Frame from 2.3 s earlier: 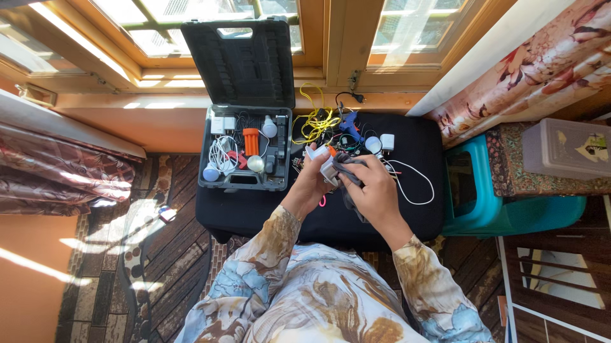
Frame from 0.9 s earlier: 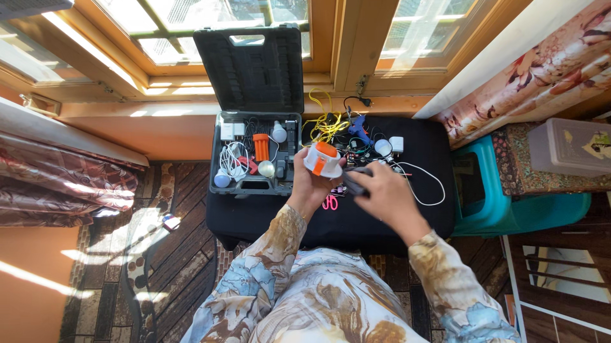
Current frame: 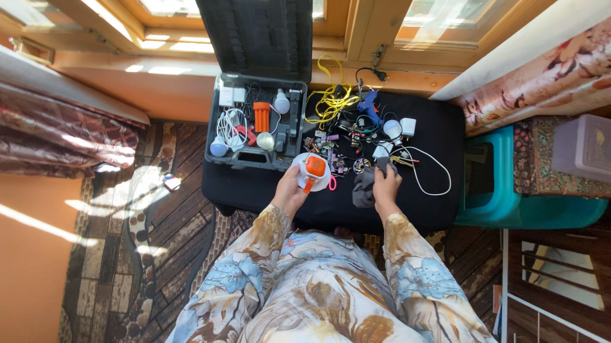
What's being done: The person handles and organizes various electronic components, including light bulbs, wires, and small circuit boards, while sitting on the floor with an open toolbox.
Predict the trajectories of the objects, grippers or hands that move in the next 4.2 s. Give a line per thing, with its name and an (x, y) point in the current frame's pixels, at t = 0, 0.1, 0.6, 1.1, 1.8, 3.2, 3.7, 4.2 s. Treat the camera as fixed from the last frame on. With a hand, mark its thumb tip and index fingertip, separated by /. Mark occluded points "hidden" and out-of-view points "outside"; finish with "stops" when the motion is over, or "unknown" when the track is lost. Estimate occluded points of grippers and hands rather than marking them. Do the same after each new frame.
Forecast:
white and orange round LED downlight: (312, 171) (307, 177) (292, 184) (289, 161) (279, 154) (288, 165) (280, 138) (280, 131)
dark grey cloth: (368, 186) (355, 180) (348, 177) stops
left hand: (297, 162)/(307, 156) (292, 168)/(300, 161) (276, 179)/(285, 172) (259, 159)/(267, 157) (259, 161)/(266, 162) (261, 151)/(269, 151) (246, 132)/(253, 129) (259, 131)/(260, 125)
right hand: (376, 163)/(385, 159) (359, 167)/(368, 155) (295, 193)/(302, 172) (279, 160)/(294, 150) (268, 159)/(283, 142) (299, 162)/(303, 163) (290, 136)/(294, 134) (285, 137)/(293, 136)

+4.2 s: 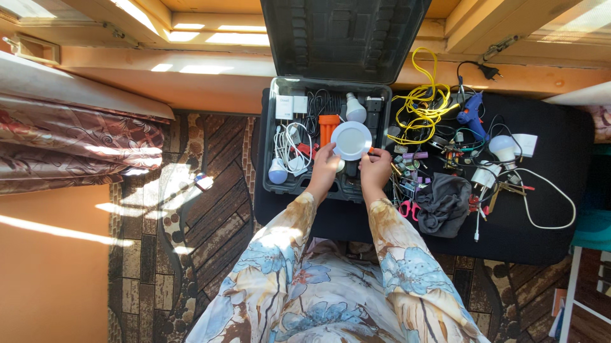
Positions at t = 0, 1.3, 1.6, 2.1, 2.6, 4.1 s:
white and orange round LED downlight: (351, 141) (365, 138) stops
dark grey cloth: (444, 204) (444, 204) (444, 204) (457, 211) (463, 203) (519, 241)
left hand: (338, 154)/(335, 142) (327, 154)/(338, 129) (359, 196)/(362, 171) (451, 204)/(439, 189) (489, 213)/(472, 204) (565, 218)/(552, 222)
right hand: (363, 154)/(371, 152) (352, 182)/(350, 167) (396, 196)/(395, 181) (492, 217)/(509, 206) (485, 215)/(498, 201) (579, 237)/(544, 230)

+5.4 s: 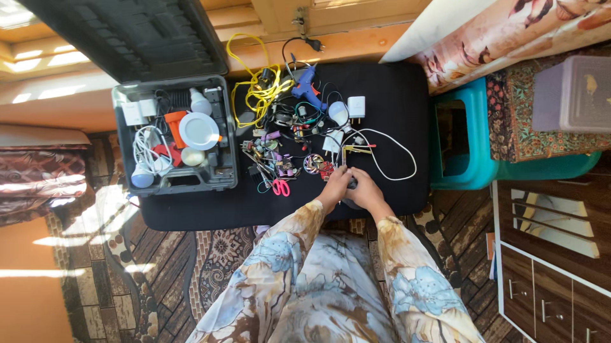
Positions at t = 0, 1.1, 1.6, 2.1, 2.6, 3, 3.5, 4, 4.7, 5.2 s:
dark grey cloth: (351, 192) (275, 190) (218, 233) (197, 221) (186, 250) (181, 226) (192, 228) (214, 217) (207, 199) (213, 205)
metal stapler with red tip: (353, 151) (291, 137) (231, 149) (227, 137) (216, 153) (230, 142) (217, 133) (221, 141) (229, 156) (235, 158)
left hand: (350, 169)/(350, 165) (282, 190)/(285, 152) (217, 202)/(224, 158) (216, 164)/(238, 165) (185, 181)/(220, 175) (211, 167)/(231, 187) (208, 148)/(232, 146) (206, 149)/(231, 141) (223, 172)/(221, 153) (219, 181)/(216, 164)
right hand: (339, 191)/(348, 166) (276, 197)/(274, 164) (220, 244)/(205, 208) (203, 234)/(188, 195) (197, 257)/(176, 221) (190, 235)/(171, 203) (203, 241)/(186, 211) (224, 236)/(214, 204) (227, 211)/(201, 184) (225, 220)/(205, 186)

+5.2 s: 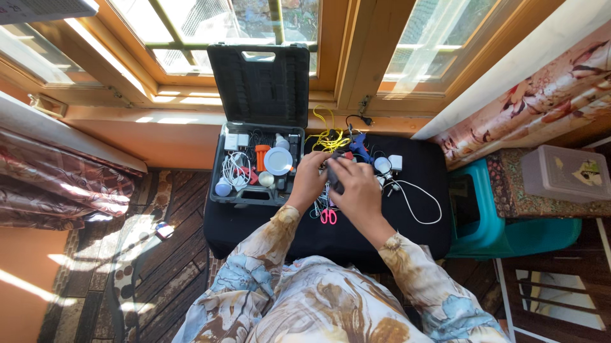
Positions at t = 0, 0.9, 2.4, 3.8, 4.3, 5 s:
dark grey cloth: (335, 171) (333, 189) (340, 170) (353, 179) (354, 186) (339, 205)
metal stapler with red tip: (330, 162) (316, 161) (323, 181) (327, 169) (334, 166) (316, 167)
left hand: (329, 166)/(331, 154) (306, 159)/(311, 158) (314, 162)/(336, 169) (317, 154)/(332, 163) (338, 161)/(338, 166) (310, 157)/(326, 160)
right hand: (334, 188)/(334, 158) (332, 204)/(334, 173) (341, 188)/(337, 159) (347, 187)/(345, 162) (353, 197)/(347, 175) (340, 214)/(329, 187)

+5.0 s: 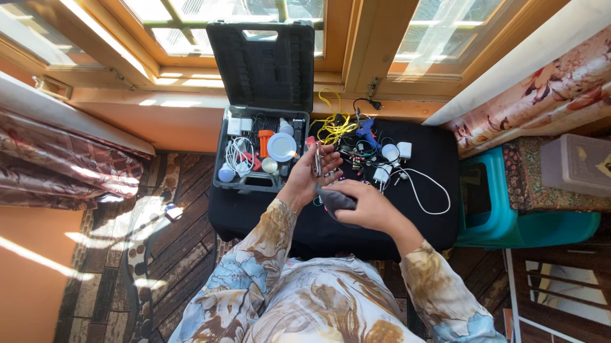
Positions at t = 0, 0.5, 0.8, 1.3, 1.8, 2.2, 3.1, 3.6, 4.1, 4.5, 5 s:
dark grey cloth: (337, 201) (321, 188) (323, 183) (331, 161) (327, 161) (333, 161) (343, 166) (331, 179) (342, 154) (333, 158) (335, 181)
metal stapler with red tip: (316, 158) (309, 153) (313, 152) (315, 152) (322, 165) (323, 158) (317, 156) (313, 152) (310, 152) (303, 153) (317, 160)
left hand: (310, 148)/(328, 151) (300, 138)/(315, 142) (306, 140)/(318, 147) (312, 142)/(333, 143) (322, 149)/(333, 150) (320, 141)/(336, 151) (310, 140)/(329, 148) (302, 139)/(327, 140) (302, 151)/(311, 151) (297, 153)/(305, 152) (309, 152)/(322, 147)
right hand: (337, 211)/(328, 182) (317, 207)/(312, 174) (320, 199)/(318, 167) (325, 172)/(329, 145) (321, 179)/(326, 146) (326, 182)/(332, 147) (334, 181)/(337, 152) (330, 187)/(327, 161) (335, 166)/(343, 136) (326, 180)/(323, 148) (335, 195)/(327, 169)

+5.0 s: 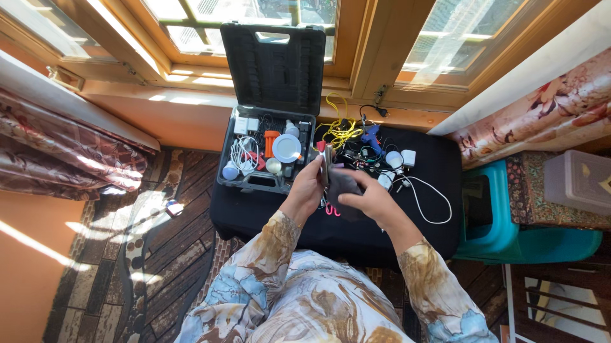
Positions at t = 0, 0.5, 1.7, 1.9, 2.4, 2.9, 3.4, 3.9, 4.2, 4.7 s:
dark grey cloth: (342, 187) (355, 167) (350, 219) (363, 219) (337, 229) (308, 240) hidden hidden hidden hidden
metal stapler with red tip: (325, 165) (333, 170) (331, 182) (322, 186) (308, 200) (303, 198) (298, 192) (289, 190) (293, 185) (277, 182)
left hand: (317, 157)/(330, 152) (324, 161)/(342, 162) (325, 171)/(342, 178) (316, 180)/(330, 184) (301, 195)/(310, 200) (298, 203)/(302, 189) (293, 198)/(289, 189) (277, 188)/(278, 186) (266, 188)/(270, 185) (261, 190)/(269, 189)
right hand: (341, 202)/(334, 174) (350, 181)/(358, 152) (358, 229)/(346, 209) (356, 221)/(357, 210) (329, 204)/(336, 195) (310, 197)/(307, 179) (312, 196)/(307, 176) (298, 200)/(300, 185) (295, 188)/(299, 189) (280, 188)/(291, 175)

